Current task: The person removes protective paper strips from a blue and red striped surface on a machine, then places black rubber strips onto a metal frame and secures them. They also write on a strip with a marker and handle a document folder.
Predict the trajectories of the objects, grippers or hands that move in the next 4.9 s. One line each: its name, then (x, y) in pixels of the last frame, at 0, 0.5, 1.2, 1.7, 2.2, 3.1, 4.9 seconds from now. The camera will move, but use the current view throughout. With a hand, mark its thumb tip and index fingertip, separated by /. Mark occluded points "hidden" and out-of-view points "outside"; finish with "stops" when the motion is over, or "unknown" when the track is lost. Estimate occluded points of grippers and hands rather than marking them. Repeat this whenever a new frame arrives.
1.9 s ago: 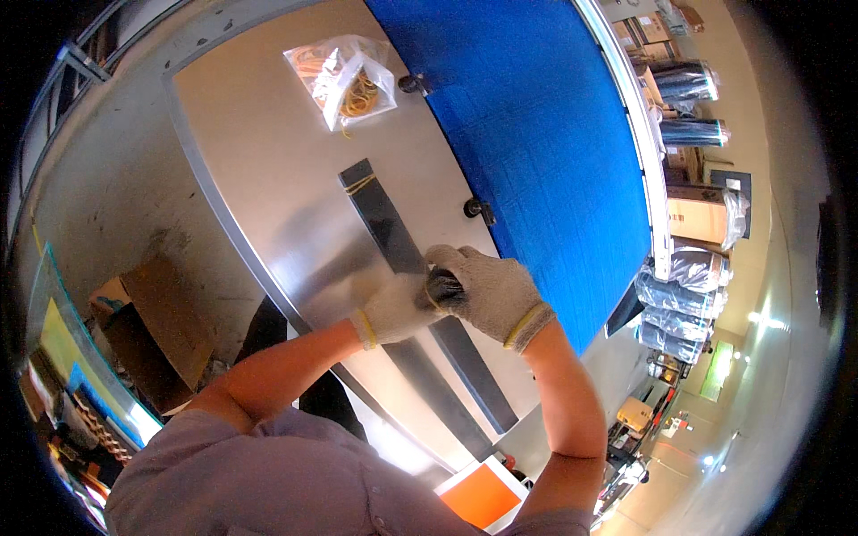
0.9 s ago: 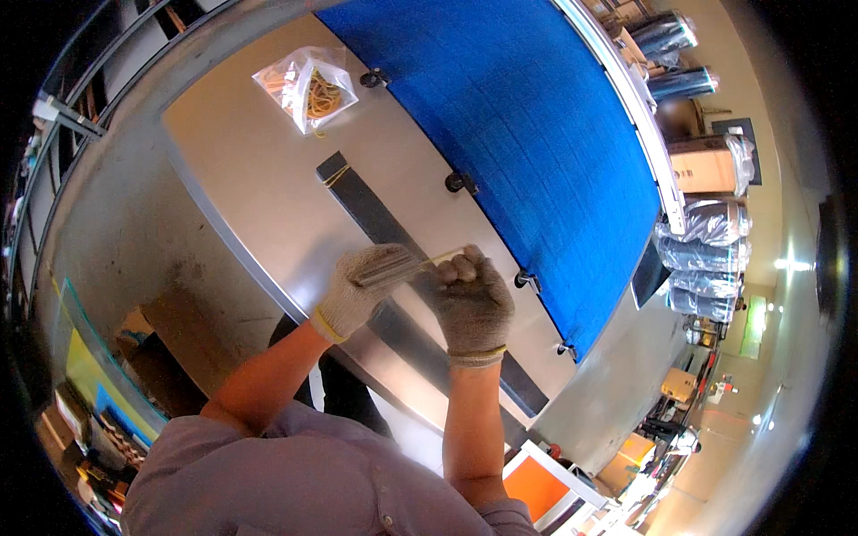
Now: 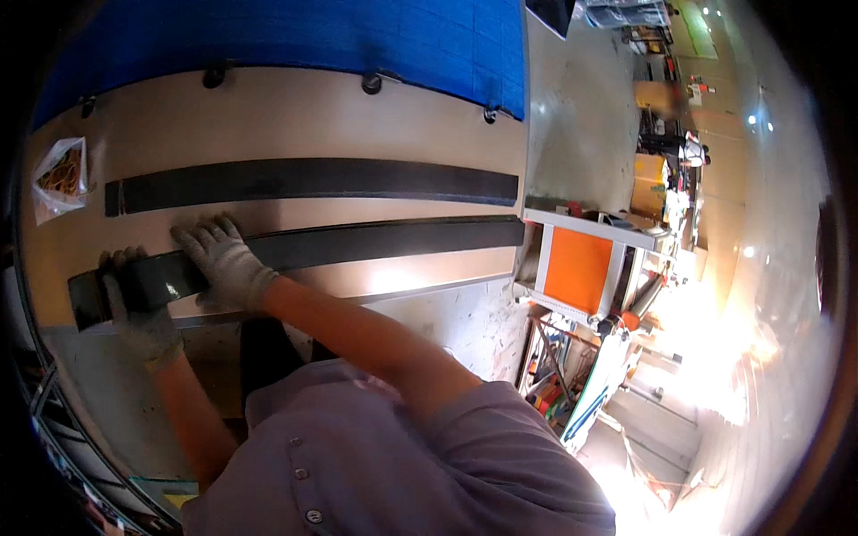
bundle of black strips: (288, 249) (288, 249) (288, 242) (302, 245) (310, 244) (230, 261) (170, 267)
yellow rubber band: hidden hidden (105, 291) (113, 289) (112, 284) (53, 301) hidden
left hand: (111, 284)/(112, 255) (79, 283)/(86, 259) (112, 277)/(122, 265) (109, 277)/(118, 269) (105, 277)/(112, 272) (88, 289)/(95, 273) (96, 276)/(106, 271)
right hand: (202, 296)/(181, 229) (287, 257)/(280, 219) (327, 241)/(324, 210) (371, 240)/(371, 209) (400, 242)/(400, 211) (382, 263)/(383, 217) (367, 266)/(362, 241)

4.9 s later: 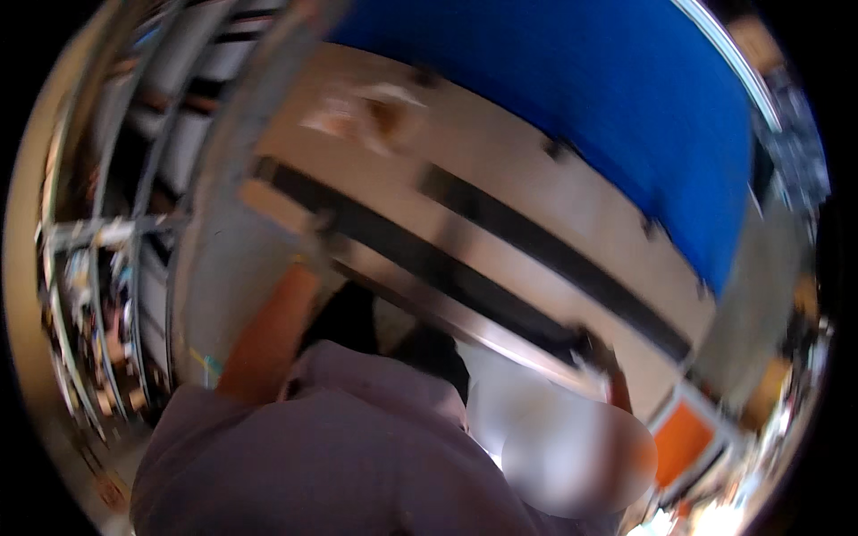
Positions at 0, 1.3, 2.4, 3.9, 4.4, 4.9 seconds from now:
bundle of black strips: (416, 255) (167, 133) outside outside outside outside
yellow rubber band: hidden (174, 128) outside hidden hidden hidden
left hand: (329, 210)/(338, 212) (176, 134)/(181, 132) outside outside/(284, 1) outside/(291, 2) (283, 2)/(284, 7)
right hand: (569, 349)/(574, 328) (282, 202)/(294, 186) outside outside outside/(298, 1) (298, 3)/(303, 7)

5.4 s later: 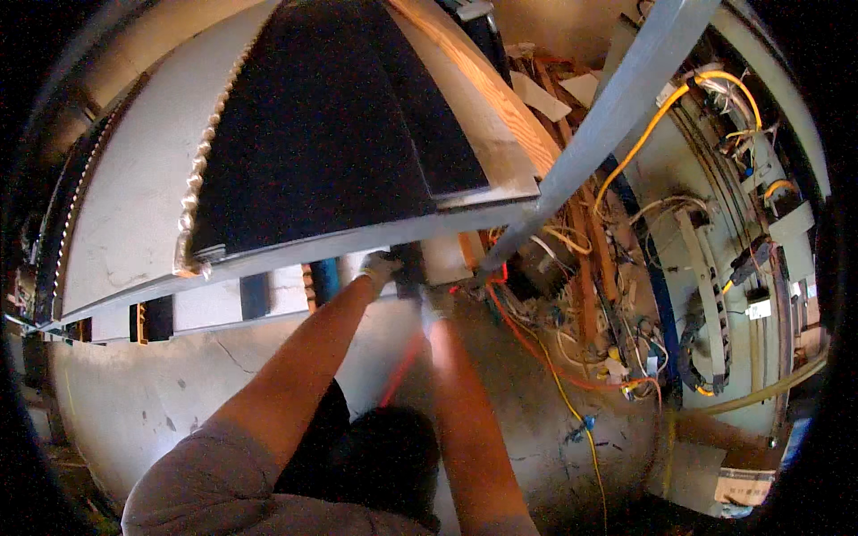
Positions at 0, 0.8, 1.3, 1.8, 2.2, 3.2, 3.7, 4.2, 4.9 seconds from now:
glossy black strip stack: (429, 114) (429, 114) (429, 114) (429, 114) (429, 114) (417, 75) (458, 94) (451, 87) (444, 78)
long wooden stick: (489, 91) (489, 91) (489, 91) (489, 91) (489, 91) (489, 91) (489, 91) (489, 91) (459, 41)
left hand: (408, 261)/(400, 256) (406, 270)/(393, 250) (400, 264)/(394, 260) (400, 269)/(390, 264) (417, 316)/(417, 304) (454, 106)/(439, 99) (472, 120)/(446, 93) (482, 120)/(435, 101) (482, 150)/(436, 124)
right hand: (430, 288)/(436, 287) (429, 280)/(431, 282) (432, 313)/(439, 313) (471, 240)/(500, 212) (459, 207)/(497, 161) (529, 181)/(542, 169) (528, 179)/(542, 170) (519, 180)/(530, 167) (486, 112)/(507, 79)

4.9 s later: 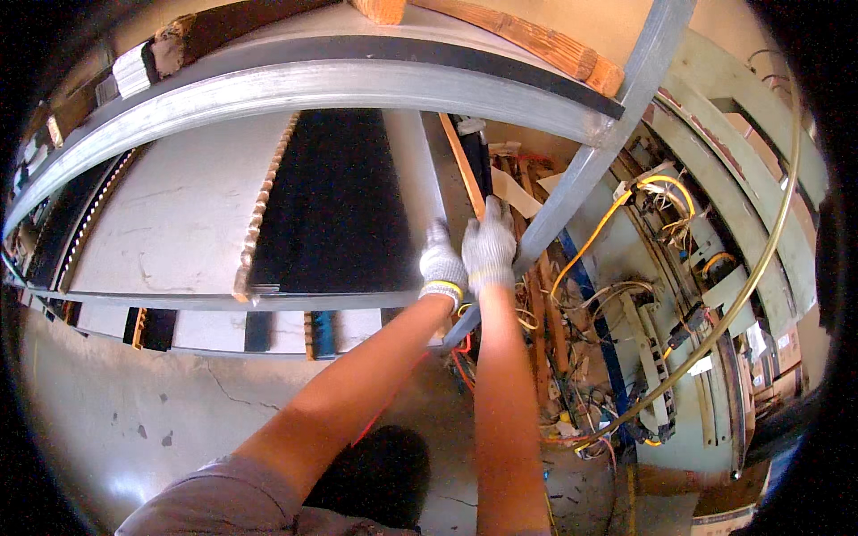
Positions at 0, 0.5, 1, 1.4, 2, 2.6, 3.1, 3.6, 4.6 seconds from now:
glossy black strip stack: (449, 188) (457, 190) (430, 193) hidden hidden hidden hidden hidden hidden
long wooden stick: (465, 167) (470, 177) (481, 252) stops
left hand: (468, 247)/(438, 222) (483, 277)/(459, 241) (434, 255)/(430, 235) (406, 485)/(420, 467) outside unknown
right hand: (475, 221)/(494, 197) (484, 227)/(492, 230) (447, 282)/(448, 256) (412, 532)/(426, 529) unknown

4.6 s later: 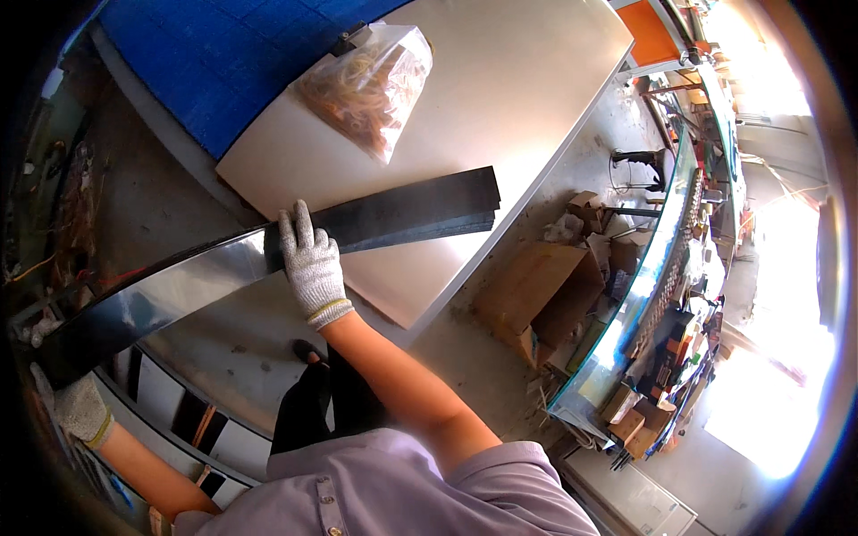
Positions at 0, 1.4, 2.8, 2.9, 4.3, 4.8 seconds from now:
bundle of black strips: (255, 255) (97, 325) (57, 289) (59, 293) (52, 321) (55, 325)
left hand: (56, 350)/(43, 328) (86, 359)/(87, 352) (73, 284)/(76, 284) (75, 285)/(78, 286) (66, 312)/(70, 304) (107, 380)/(110, 388)
right hand: (296, 251)/(289, 213) (161, 203)/(139, 176) (58, 247)/(58, 236) (59, 248)/(58, 238) (69, 303)/(59, 292) (58, 289)/(59, 288)

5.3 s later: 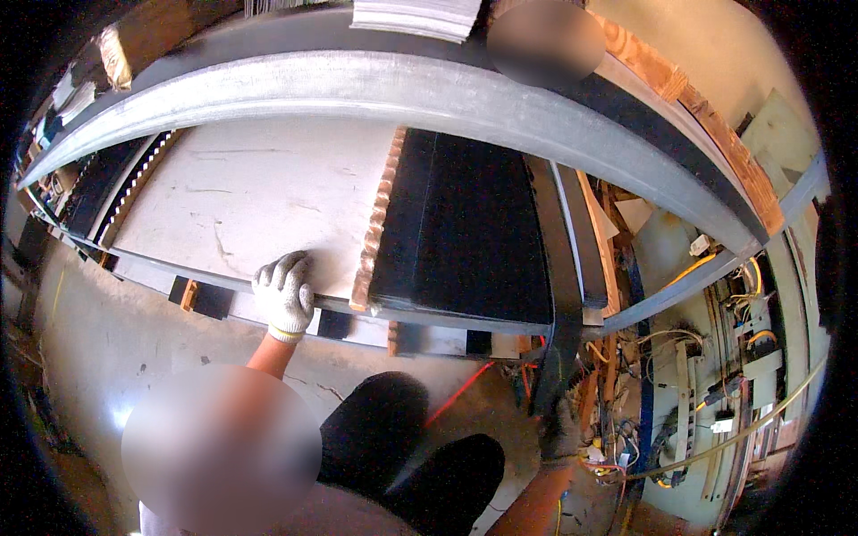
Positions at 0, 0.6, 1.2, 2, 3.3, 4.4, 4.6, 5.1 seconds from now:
bundle of black strips: (563, 275) (563, 280) (567, 280) (554, 249) (551, 247) (552, 247) (546, 238) (546, 238)
left hand: (308, 279)/(305, 260) (308, 279)/(305, 260) (310, 279)/(307, 260) (309, 278)/(306, 259) (300, 277)/(298, 257) (301, 278)/(298, 256) (291, 277)/(288, 255) (293, 278)/(290, 255)
right hand: (565, 404)/(562, 393) (558, 403)/(553, 389) (565, 398)/(561, 388) (571, 318)/(565, 321) (552, 316)/(550, 316) (546, 307)/(543, 326) (569, 297)/(574, 315) (572, 309)/(584, 284)

